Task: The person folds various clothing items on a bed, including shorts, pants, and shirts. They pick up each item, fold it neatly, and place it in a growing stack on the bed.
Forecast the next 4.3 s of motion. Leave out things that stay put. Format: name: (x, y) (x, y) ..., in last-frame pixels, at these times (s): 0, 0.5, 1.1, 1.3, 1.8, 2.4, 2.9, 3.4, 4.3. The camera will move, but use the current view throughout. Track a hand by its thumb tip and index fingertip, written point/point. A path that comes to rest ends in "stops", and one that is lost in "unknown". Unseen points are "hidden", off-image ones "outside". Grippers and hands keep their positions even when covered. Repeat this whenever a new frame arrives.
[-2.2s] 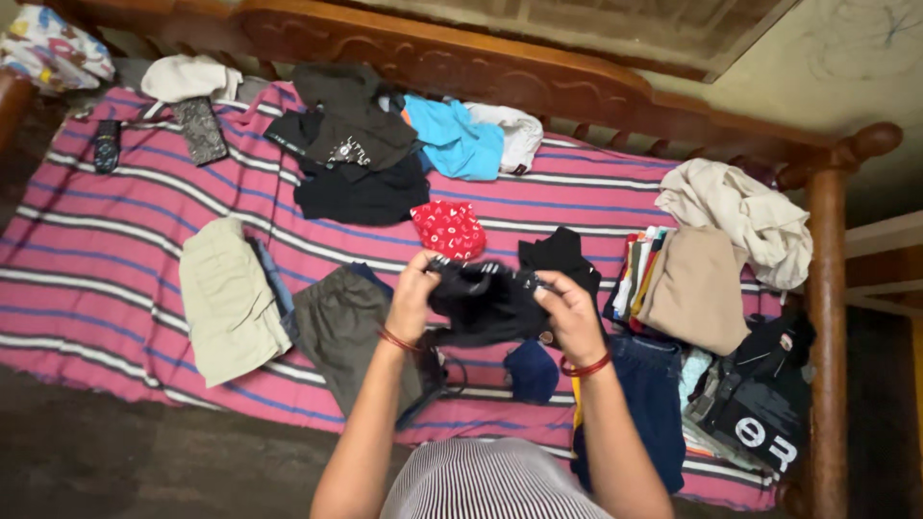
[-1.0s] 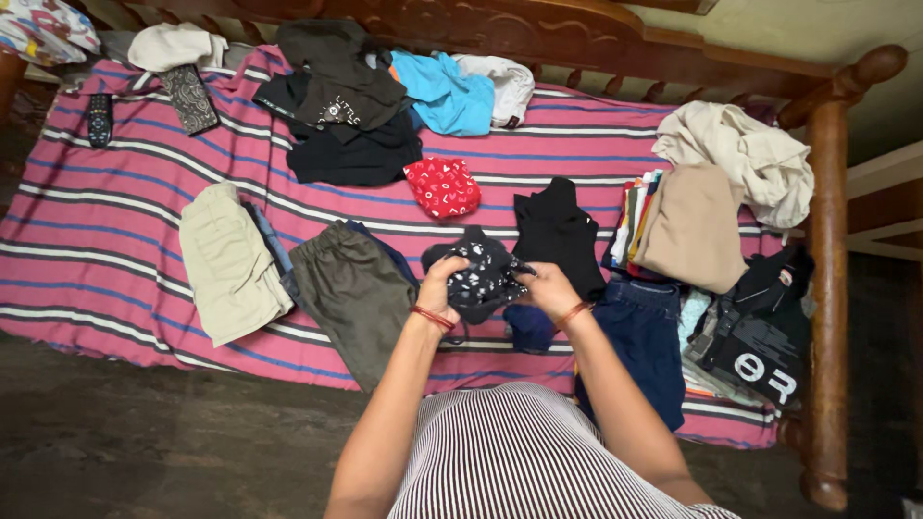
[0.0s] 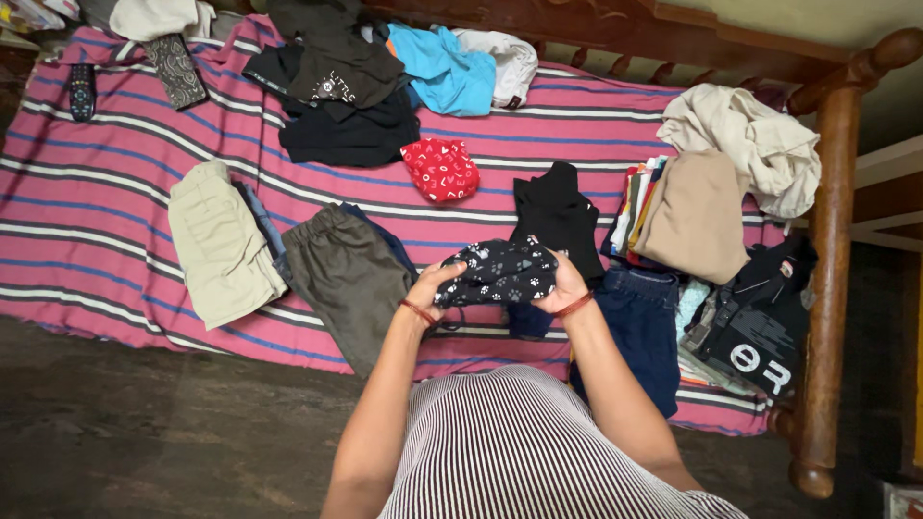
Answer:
black paw-print shorts: (498, 272) (485, 279) (478, 285) (490, 280) (489, 282) (486, 284) (486, 294) (484, 273) (497, 257)
left hand: (462, 269)/(473, 262) (444, 253)/(474, 258) (445, 254)/(472, 256) (468, 285)/(481, 272) (449, 278)/(476, 270) (462, 298)/(459, 296) (481, 334)/(473, 320) (482, 305)/(461, 305) (465, 311)/(454, 282)
right hand: (532, 238)/(518, 248) (516, 253)/(510, 256) (500, 279)/(492, 279) (517, 259)/(507, 263) (523, 255)/(507, 264) (501, 298)/(519, 298) (510, 317)/(513, 303) (494, 293)/(505, 289) (519, 324)/(530, 274)

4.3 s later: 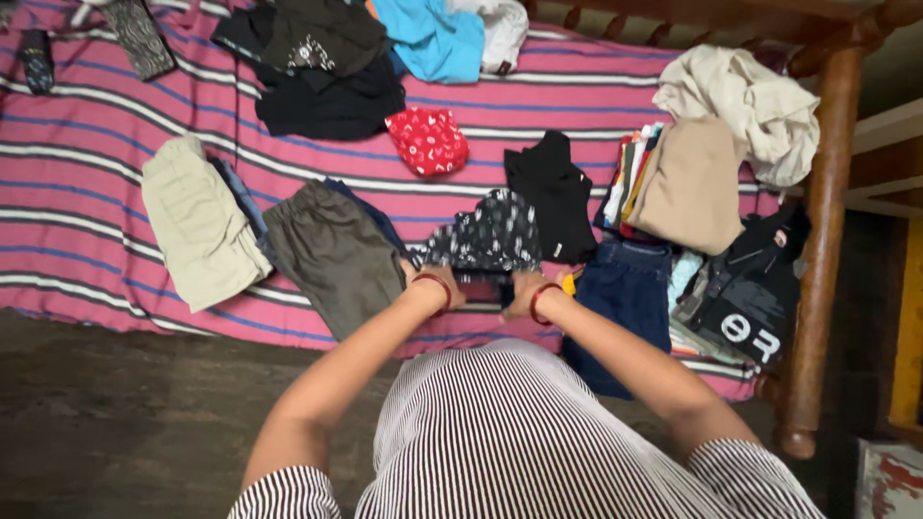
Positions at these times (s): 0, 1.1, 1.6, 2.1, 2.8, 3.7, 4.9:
black paw-print shorts: (487, 241) (501, 251) (511, 234) (496, 263) (497, 268) (515, 246) (523, 256)
left hand: (456, 296)/(444, 267) (492, 257)/(513, 245) (465, 243)/(470, 240) (493, 270)/(494, 258) (493, 278)/(502, 262) (429, 209)/(421, 176) (457, 273)/(480, 268)
right hand: (511, 308)/(521, 258) (492, 267)/(487, 239) (537, 217)/(514, 212) (520, 221)/(491, 226) (527, 221)/(499, 227) (610, 206)/(551, 205) (599, 209)/(539, 203)

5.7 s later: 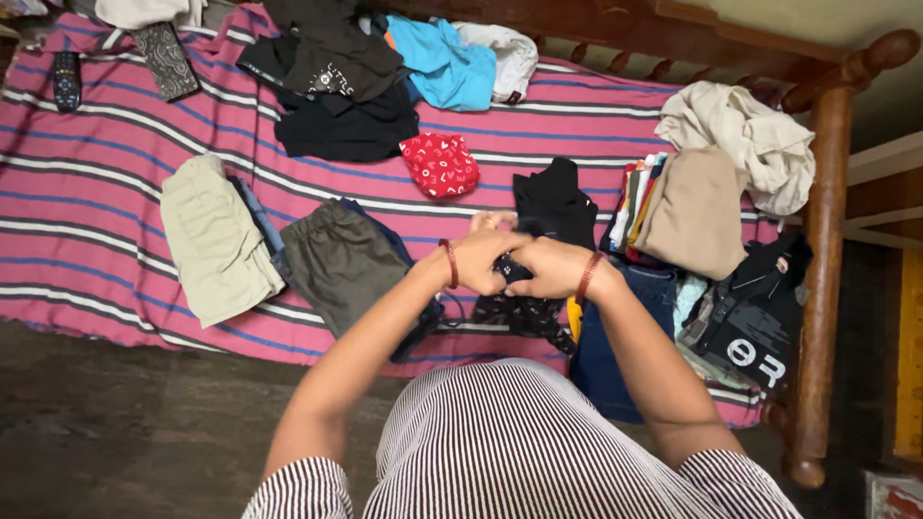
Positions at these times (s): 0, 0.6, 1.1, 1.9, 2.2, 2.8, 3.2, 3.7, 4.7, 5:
black paw-print shorts: (519, 296) (550, 220) (541, 263) (570, 281) (553, 277) (593, 265) (545, 245) (569, 250) (478, 221) (457, 202)
left hand: (499, 279)/(529, 250) (465, 246)/(473, 236) (465, 215)/(439, 205) (471, 232)/(426, 234) (476, 228)/(428, 223) (481, 257)/(523, 225) (493, 217)/(499, 197) (489, 256)/(514, 222) (417, 222)/(413, 183) (432, 241)/(416, 199)
right hand: (510, 295)/(523, 273) (566, 240)/(560, 206) (571, 222)/(583, 205) (600, 198)/(619, 192) (582, 202)/(600, 190) (569, 196)/(586, 160) (512, 252)/(525, 229) (512, 262)/(531, 203) (497, 251)/(509, 221) (465, 201)/(479, 188)

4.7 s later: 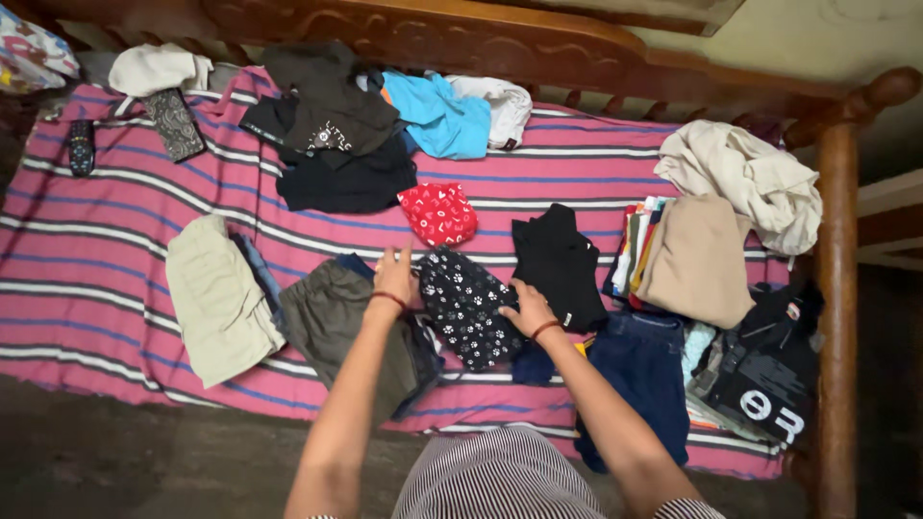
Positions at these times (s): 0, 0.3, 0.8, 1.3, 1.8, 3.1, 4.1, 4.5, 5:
red letter-print shorts: (438, 213) (438, 213) (432, 191) (420, 236) (453, 302) (469, 325) (513, 317) (492, 321) (514, 352)
left hand: (415, 279)/(410, 240) (431, 297)/(414, 255) (412, 294)/(424, 288) (386, 221)/(423, 214) (435, 329)/(476, 254) (406, 301)/(403, 289) (444, 317)/(498, 281) (485, 270)/(481, 229) (487, 300)/(506, 252)
right hand: (497, 308)/(508, 277) (463, 257)/(478, 241) (434, 206)/(435, 206) (475, 363)/(477, 349) (486, 277)/(508, 235) (554, 293)/(556, 276) (566, 240)/(579, 220) (500, 300)/(524, 264) (500, 310)/(539, 247)

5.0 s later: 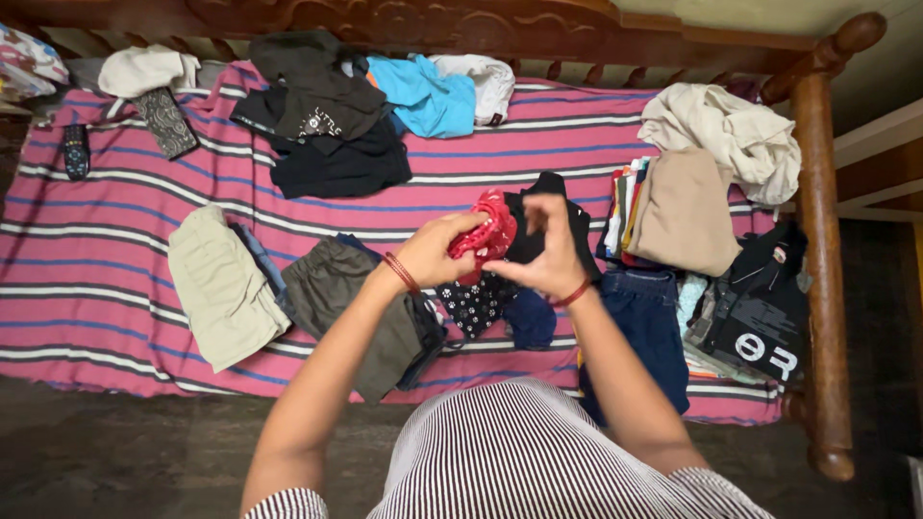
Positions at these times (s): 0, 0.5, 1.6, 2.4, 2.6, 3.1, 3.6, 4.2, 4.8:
red letter-print shorts: (486, 235) (473, 173) (390, 141) (410, 343) stops
light blue shirt with orange trim: (425, 95) (425, 95) (425, 95) (425, 95) (425, 95) (403, 101) (382, 221) (453, 231) (452, 276)
left hand: (474, 257)/(489, 211) (430, 260)/(446, 222) (426, 270)/(420, 228) (389, 209)/(387, 160) (387, 211)/(381, 165) (399, 208)/(393, 165) (358, 152)/(388, 129) (437, 281)/(442, 258) (430, 262)/(434, 252)
right hand: (487, 265)/(518, 203) (515, 273)/(517, 257) (465, 299)/(470, 276) (423, 128)/(425, 112) (419, 103)/(419, 86) (420, 103)/(429, 95) (397, 284)/(390, 281) (463, 238)/(477, 203) (468, 283)/(461, 255)

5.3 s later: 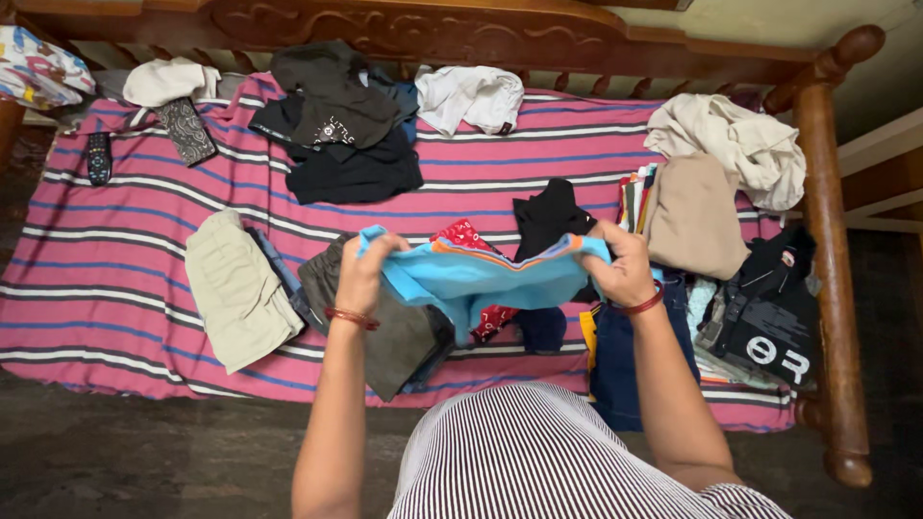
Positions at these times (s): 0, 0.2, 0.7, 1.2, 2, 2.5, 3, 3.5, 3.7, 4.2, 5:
light blue shirt with orange trim: (483, 278) (504, 274) (501, 276) (512, 301) (497, 306) (497, 343) (489, 295) (514, 242) (512, 247) (454, 185) (395, 310)
left hand: (391, 234)/(406, 248) (436, 280)/(419, 265) (437, 224)/(444, 211) (516, 281)/(508, 269) (462, 314)/(500, 270) (456, 344)/(514, 319) (442, 288)/(478, 255) (453, 231)/(451, 207) (449, 239)/(435, 190) (406, 158)/(399, 137) (360, 398)/(369, 380)
right hand: (577, 252)/(587, 250) (576, 247)/(585, 235) (541, 364)/(545, 345) (511, 294)/(512, 279) (544, 312)/(545, 291) (562, 328)/(555, 319) (567, 295)/(571, 280) (601, 257)/(605, 240) (602, 241)/(607, 211) (560, 170)/(559, 154) (420, 351)/(413, 345)

